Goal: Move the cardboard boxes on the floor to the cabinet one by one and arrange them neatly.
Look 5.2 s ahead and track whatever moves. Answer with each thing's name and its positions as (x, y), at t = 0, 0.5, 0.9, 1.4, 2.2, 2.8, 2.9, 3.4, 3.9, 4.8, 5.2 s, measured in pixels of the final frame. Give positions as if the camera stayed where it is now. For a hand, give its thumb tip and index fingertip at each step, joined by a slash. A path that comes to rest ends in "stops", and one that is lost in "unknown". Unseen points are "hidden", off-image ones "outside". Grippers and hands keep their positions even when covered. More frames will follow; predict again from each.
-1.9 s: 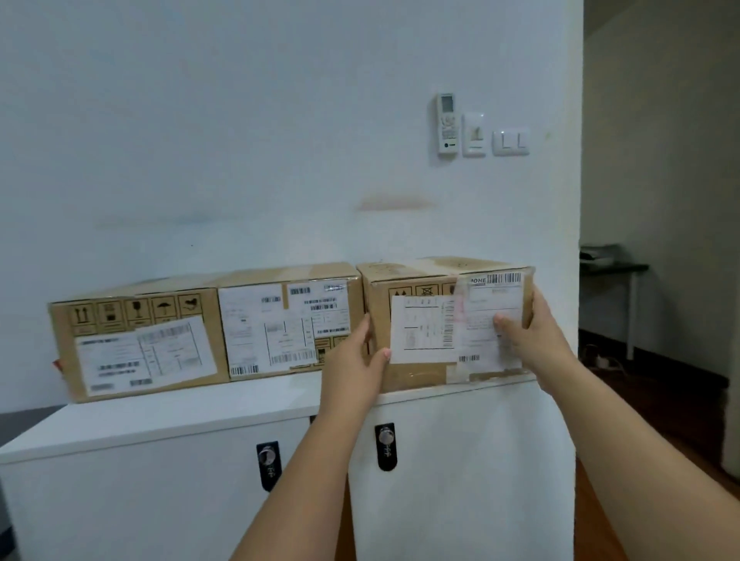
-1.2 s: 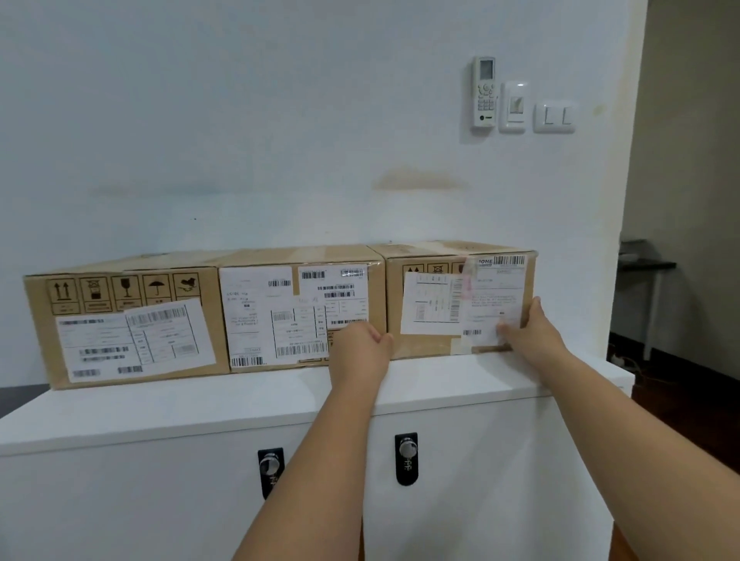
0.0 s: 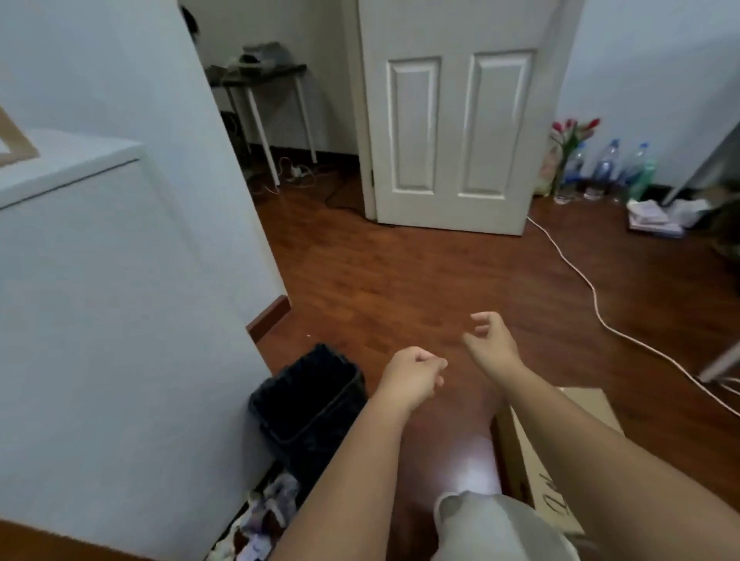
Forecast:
cardboard box with black handwriting: (561, 463) (561, 463) (578, 474) (579, 486) (514, 266) (36, 5) outside hidden hidden hidden hidden
left hand: (442, 358)/(443, 368) (597, 486)/(595, 492) (591, 528)/(571, 512) (589, 500)/(553, 493) (526, 269)/(495, 237) unknown
right hand: (463, 335)/(469, 321) (645, 484)/(654, 479) (663, 546)/(670, 532) (661, 533)/(678, 540) (617, 309)/(638, 308) (112, 38)/(219, 7) outside unknown

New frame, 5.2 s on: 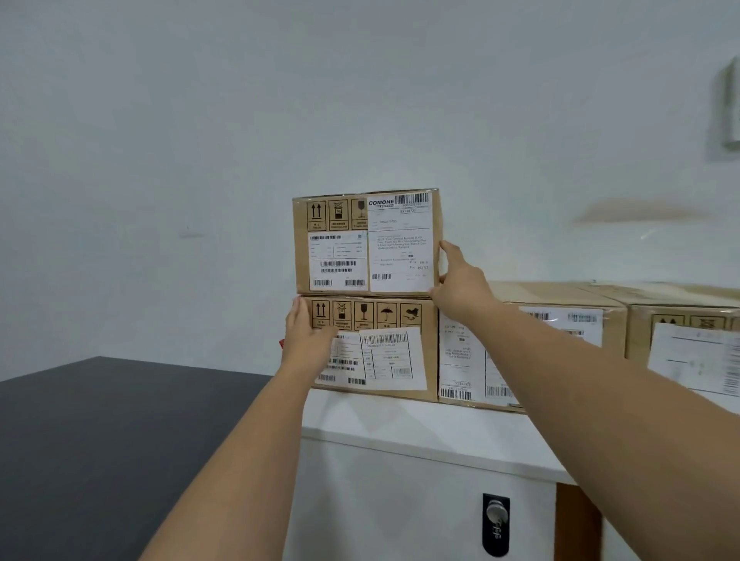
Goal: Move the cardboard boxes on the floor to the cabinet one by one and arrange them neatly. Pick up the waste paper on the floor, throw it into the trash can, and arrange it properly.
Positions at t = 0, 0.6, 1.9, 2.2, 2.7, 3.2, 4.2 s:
left hand: (331, 325)/(304, 294) (328, 313)/(312, 281) outside outside outside outside outside
right hand: (436, 288)/(445, 238) (444, 291)/(444, 249) outside outside unknown

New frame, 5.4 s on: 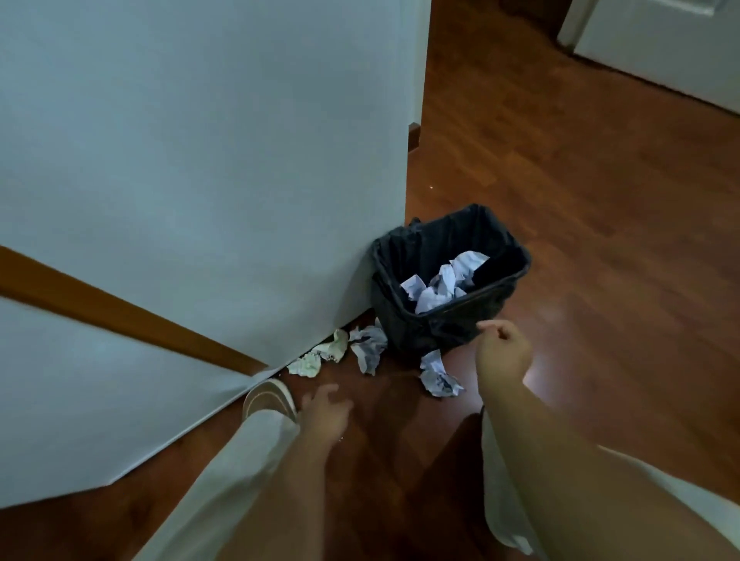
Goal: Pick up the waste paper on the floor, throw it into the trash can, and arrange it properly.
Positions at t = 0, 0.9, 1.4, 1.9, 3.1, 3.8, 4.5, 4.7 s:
crumpled white paper: (438, 375) (428, 380) (435, 383) (408, 404) (437, 256) stops
crumpled pale yellow paper: hidden (333, 429) (340, 366) (406, 254) (410, 278) stops
crumpled pale yellow paper scraps: (319, 356) (319, 356) (319, 356) (319, 356) (319, 356) (327, 359) (306, 361) (297, 313)
crumpled white paper: (369, 345) (369, 345) (369, 345) (369, 345) (369, 345) (369, 345) (357, 365) (369, 378)
left hand: (353, 405)/(341, 392) (339, 435)/(338, 432) (346, 380)/(351, 368) (403, 274)/(389, 252) (319, 386)/(319, 368) (313, 399)/(337, 355) (307, 393)/(311, 379) (319, 353)/(315, 337)
right hand: (492, 334)/(475, 328) (429, 402)/(428, 394) (428, 385)/(440, 384) (413, 385)/(418, 391) (355, 384)/(343, 374) (361, 383)/(361, 359) (363, 380)/(357, 373) (381, 394)/(371, 394)

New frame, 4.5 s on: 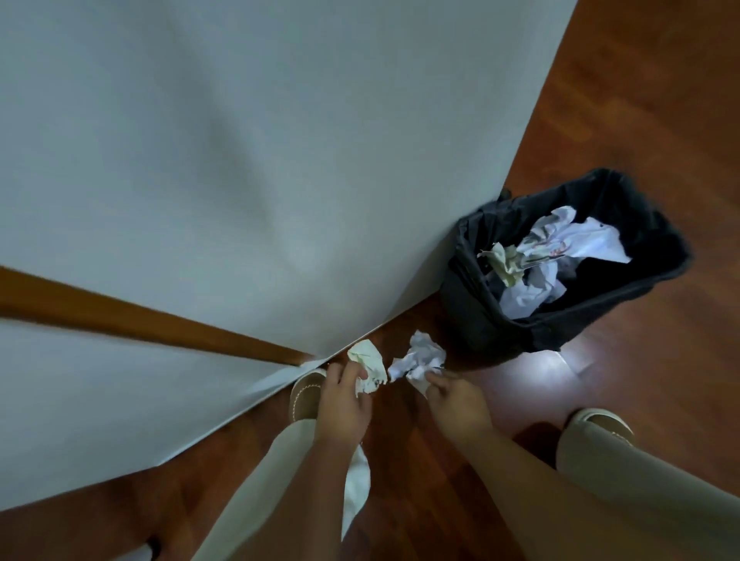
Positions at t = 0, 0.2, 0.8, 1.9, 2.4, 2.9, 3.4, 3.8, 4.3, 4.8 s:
trash can with black liner: (561, 264) (561, 264) (561, 264) (525, 290) (439, 353) (425, 353) (469, 316) (492, 286) (493, 278) (496, 286)
crumpled pale yellow paper scraps: (367, 364) (373, 311) (534, 300) stops
crumpled white paper: (419, 360) (438, 380) (528, 385) (419, 306) stops
crumpled pale yellow paper: hidden hidden hidden hidden (573, 293) (573, 293) (573, 293) (573, 293) (593, 298) (604, 273)
left hand: (362, 393)/(367, 377) (388, 362)/(385, 343) (583, 300)/(623, 275) (479, 332)/(473, 316) (398, 438)/(387, 416) (398, 445)/(376, 429) (462, 395)/(436, 392) (486, 355)/(448, 341) (472, 348)/(455, 333) (478, 350)/(453, 336)
right hand: (431, 385)/(422, 373) (463, 414)/(448, 408) (646, 462)/(605, 438) (735, 310)/(720, 279) (562, 386)/(556, 337) (570, 366)/(557, 334) (620, 333)/(606, 338) (591, 316)/(578, 311) (553, 330)/(551, 298) (591, 298)/(592, 294)

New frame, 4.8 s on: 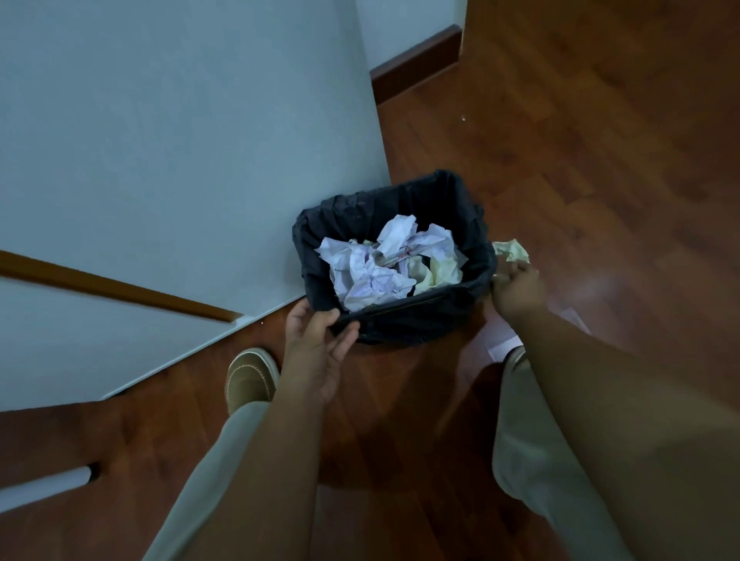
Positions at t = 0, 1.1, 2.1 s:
trash can with black liner: (395, 257) (316, 335) (19, 500)
crumpled pale yellow paper: (510, 252) (347, 299) (347, 299)
left hand: (339, 311)/(323, 296) (261, 403)/(245, 378) outside
right hand: (492, 276)/(501, 273) (384, 297)/(386, 272) (63, 448)/(78, 406)

